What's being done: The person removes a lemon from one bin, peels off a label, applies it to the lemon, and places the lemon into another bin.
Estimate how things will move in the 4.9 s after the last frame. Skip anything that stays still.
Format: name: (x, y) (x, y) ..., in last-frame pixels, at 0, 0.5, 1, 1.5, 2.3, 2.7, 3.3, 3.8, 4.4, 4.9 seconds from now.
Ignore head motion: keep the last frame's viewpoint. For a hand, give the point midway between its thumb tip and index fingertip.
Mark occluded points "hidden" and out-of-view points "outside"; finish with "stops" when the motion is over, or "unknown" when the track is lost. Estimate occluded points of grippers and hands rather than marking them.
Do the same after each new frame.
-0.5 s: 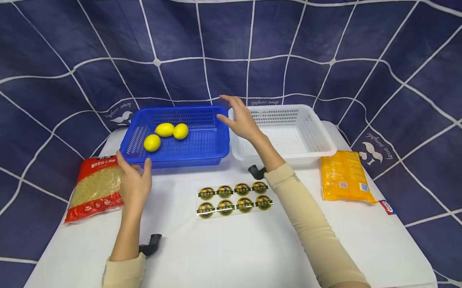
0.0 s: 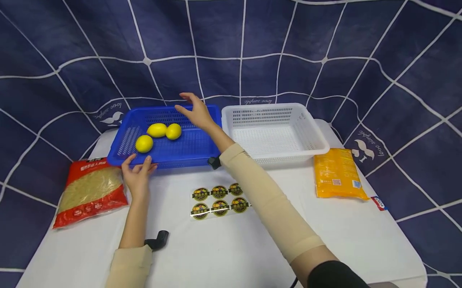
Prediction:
yellow lemon: (173, 131) (173, 131) (173, 131) (172, 133) (172, 140) (171, 128) (193, 108) (233, 170) (235, 213) (234, 216)
right hand: (173, 99) (160, 101) (161, 115) (161, 128) (164, 140) (163, 127) (186, 106) (226, 170) (231, 216) (230, 221)

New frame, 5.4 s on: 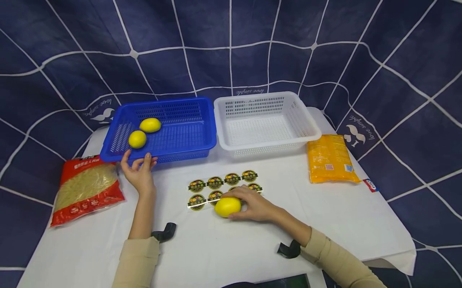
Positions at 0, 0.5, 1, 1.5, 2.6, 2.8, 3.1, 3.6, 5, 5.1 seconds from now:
left hand: (132, 152) (132, 158) (175, 174) (190, 189) (189, 187) (187, 185) stops
right hand: (222, 210) (222, 205) (223, 182) (214, 184) (203, 184) (202, 180) (201, 181) (197, 178) stops

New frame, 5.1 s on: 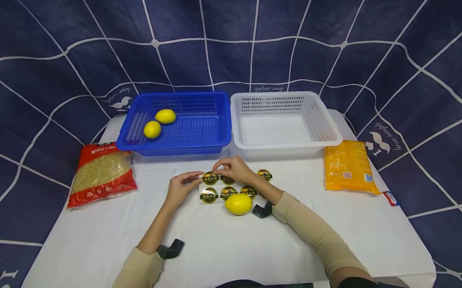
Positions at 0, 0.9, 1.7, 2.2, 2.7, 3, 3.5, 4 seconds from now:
round black and gold label: (210, 178) (211, 177) (211, 175) (211, 172) (229, 165) (247, 166) (255, 180) (248, 187)
left hand: (197, 178) (197, 177) (197, 177) (196, 175) (200, 176) (222, 192) (235, 204) (235, 200)
right hand: (210, 173) (212, 171) (212, 170) (214, 168) (234, 162) (253, 164) (260, 178) (254, 183)

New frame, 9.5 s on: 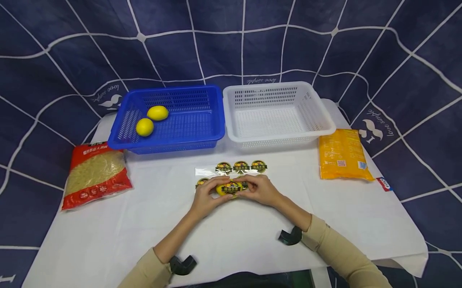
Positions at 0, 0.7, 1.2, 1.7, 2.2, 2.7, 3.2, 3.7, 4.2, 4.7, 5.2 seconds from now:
yellow lemon: (229, 189) (229, 187) (229, 188) (229, 157) (260, 96) (275, 107) (263, 117) (263, 122) (263, 123) (268, 121) (269, 121)
round black and gold label: (230, 188) (231, 187) (231, 187) (229, 156) (263, 94) (279, 104) (268, 114) (266, 119) (265, 120) (271, 118) (273, 117)
left hand: (227, 191) (226, 191) (226, 191) (225, 159) (260, 95) (276, 104) (264, 115) (262, 120) (259, 122) (263, 120) (264, 114)
right hand: (233, 190) (238, 179) (294, 136) (300, 131) stops

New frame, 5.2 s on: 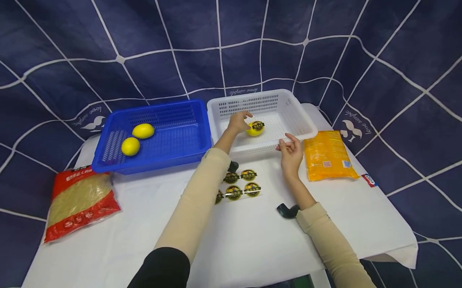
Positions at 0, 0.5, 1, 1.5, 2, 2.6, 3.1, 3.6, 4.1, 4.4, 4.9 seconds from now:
yellow lemon: (131, 146) (131, 146) (131, 146) (131, 146) (131, 146) (131, 146) (131, 146) (127, 152) (129, 153) (121, 140) (103, 114)
left hand: (249, 122) (186, 122) (115, 167) (126, 163) stops
right hand: (283, 136) (283, 138) (258, 132) (147, 94) (97, 109) (110, 135) (111, 144) (117, 151) (119, 154) (110, 140) (95, 110)

